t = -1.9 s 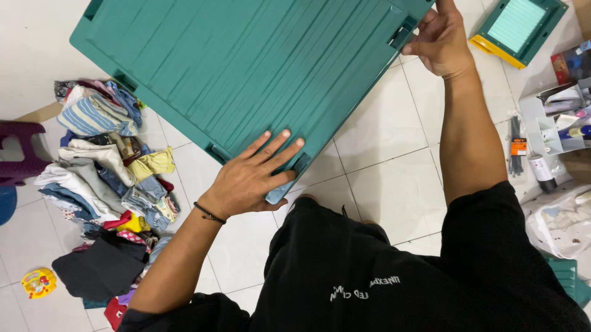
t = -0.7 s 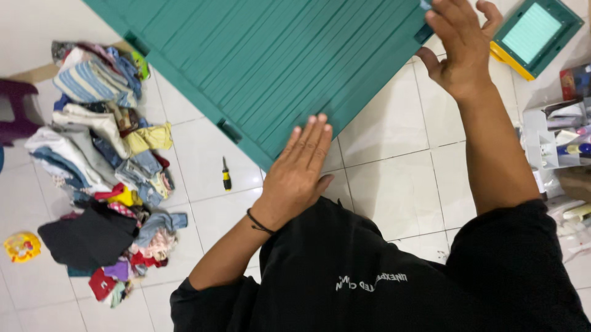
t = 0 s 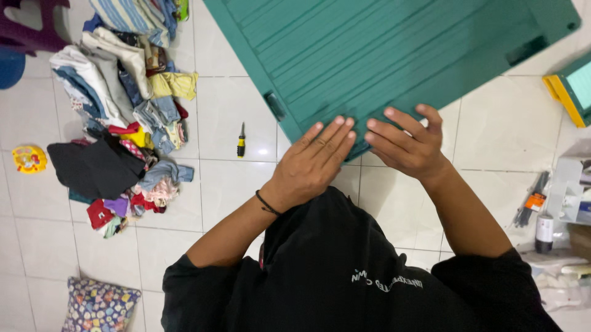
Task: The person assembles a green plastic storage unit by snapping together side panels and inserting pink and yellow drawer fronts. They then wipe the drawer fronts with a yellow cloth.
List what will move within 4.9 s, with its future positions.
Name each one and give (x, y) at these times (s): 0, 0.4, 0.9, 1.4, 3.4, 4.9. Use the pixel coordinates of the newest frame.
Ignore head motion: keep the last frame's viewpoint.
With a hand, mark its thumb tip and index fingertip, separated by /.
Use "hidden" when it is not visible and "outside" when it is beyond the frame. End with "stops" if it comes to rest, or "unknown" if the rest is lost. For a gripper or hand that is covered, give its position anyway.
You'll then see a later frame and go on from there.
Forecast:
green plastic storage cabinet: (369, 55) (375, 51) (353, 44) (340, 45) (380, 37) (401, 74)
left hand: (336, 156)/(350, 130) (342, 147)/(357, 124) (462, 90)/(479, 53) (465, 84)/(479, 53) (306, 65)/outside (344, 132)/(381, 86)
right hand: (368, 140)/(368, 135) (378, 136)/(379, 128) (505, 63)/(560, 12) (505, 65)/(542, 24) (417, 142)/(452, 110) (342, 127)/(388, 102)

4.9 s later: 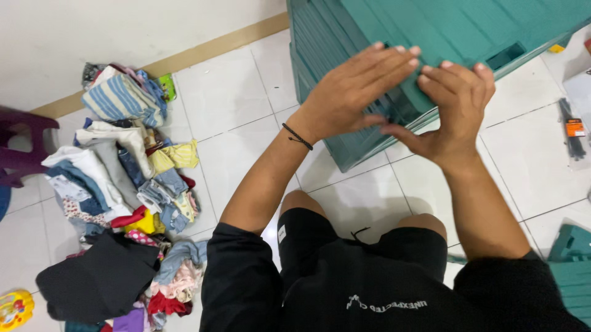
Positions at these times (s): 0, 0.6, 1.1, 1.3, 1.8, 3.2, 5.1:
green plastic storage cabinet: (425, 55) (449, 68) (460, 75) (456, 76) (495, 75) (491, 91) (377, 97)
left hand: (388, 126)/(418, 63) (453, 135)/(484, 72) (461, 101)/(485, 66) (458, 98)/(480, 66) (401, 78)/(423, 28) (445, 11)/outside (326, 21)/(318, 7)
right hand: (385, 123)/(421, 81) (477, 138)/(512, 114) (496, 136)/(556, 113) (496, 139)/(548, 116) (541, 120)/outside (524, 144)/(575, 124) (503, 214)/(510, 207)

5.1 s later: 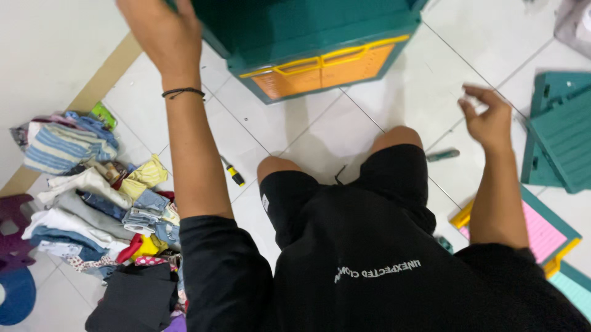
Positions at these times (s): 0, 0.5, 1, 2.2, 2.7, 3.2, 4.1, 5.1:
green plastic storage cabinet: (305, 37) outside stops
pink and green door panel with yellow handle: (534, 231) (534, 231) (534, 231) (534, 231) (540, 259) (548, 256) (488, 82) outside
left hand: outside (340, 76)/(330, 41) (368, 84)/(370, 48) (366, 94)/(371, 53) (369, 93)/(374, 51) (367, 92)/(370, 49) (369, 109)/(371, 83) (181, 27)/(149, 3)
right hand: (463, 101)/(467, 91) (449, 168)/(453, 161) (450, 208)/(454, 206) (502, 243)/(499, 269) (512, 249)/(495, 257) (517, 255)/(510, 254) (450, 153)/(455, 142) (270, 11)/outside

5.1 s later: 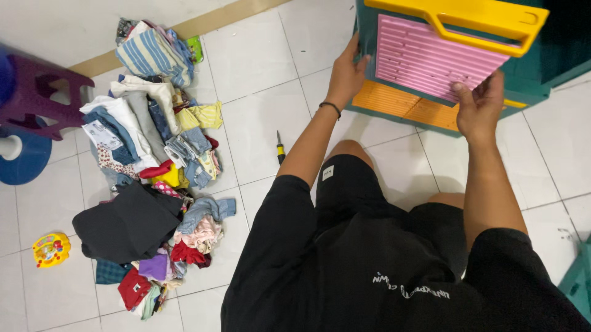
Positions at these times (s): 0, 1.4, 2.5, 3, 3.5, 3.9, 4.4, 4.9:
pink and green door panel with yellow handle: (439, 53) (438, 44) (452, 33) (452, 39) (429, 96) (477, 124) (514, 144) (481, 148)
left hand: (368, 57)/(358, 30) (354, 81)/(353, 69) (359, 77)/(353, 62) (359, 80)/(357, 62) (376, 112)/(378, 97) (434, 120)/(428, 114) (467, 129)/(461, 127) (441, 142)/(435, 136)
right hand: (455, 84)/(475, 66) (451, 76)/(461, 61) (462, 62)/(478, 47) (436, 88)/(454, 73) (446, 144)/(448, 123) (525, 230)/(533, 229) (505, 265)/(520, 275) (520, 250)/(531, 251)

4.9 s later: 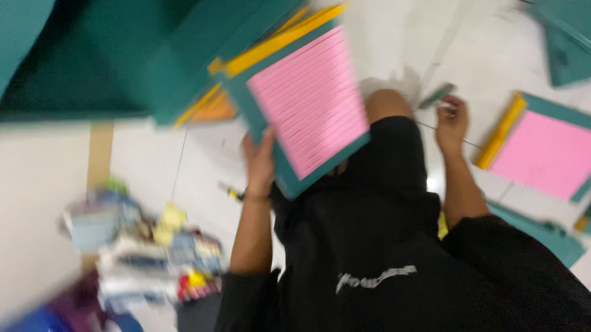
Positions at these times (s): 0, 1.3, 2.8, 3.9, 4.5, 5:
pink and green door panel with yellow handle: (300, 101) (316, 161) (208, 130) (136, 116) (130, 119) (126, 120)
yellow cloth: (442, 224) (442, 224) (254, 168) (100, 163) (90, 170) (85, 166)
left hand: (270, 130)/(268, 121) (286, 197)/(287, 186) (185, 173)/(198, 160) (140, 157)/(145, 149) (134, 155)/(140, 146) (132, 156)/(140, 147)
right hand: (438, 103)/(447, 95) (397, 168)/(391, 164) (307, 164)/(303, 157) (191, 151)/(181, 143) (182, 155)/(181, 147) (195, 146)/(172, 149)

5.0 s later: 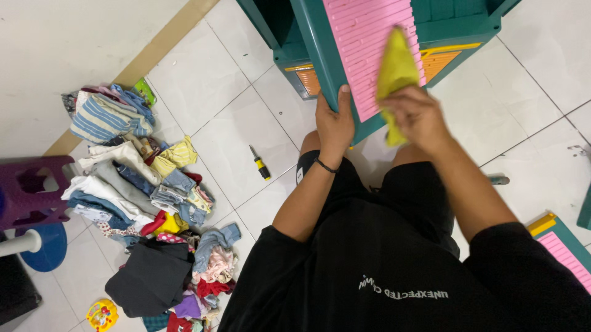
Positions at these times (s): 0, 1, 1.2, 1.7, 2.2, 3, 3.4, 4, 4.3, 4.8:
pink and green door panel with yellow handle: (365, 53) (354, 47) (353, 52) (359, 51) (353, 52) (358, 46) (364, 47) (360, 45) (368, 44) (363, 41)
yellow cloth: (397, 78) (397, 85) (407, 76) (411, 77) (427, 67) (417, 65) (420, 61) (394, 78) (417, 63) (397, 71)
right hand: (394, 110)/(379, 102) (393, 109)/(389, 104) (399, 102)/(394, 99) (404, 100)/(397, 95) (408, 89)/(403, 83) (400, 91)/(401, 90) (400, 87)/(398, 85) (384, 104)/(383, 104) (398, 87)/(401, 85) (383, 97)/(381, 96)

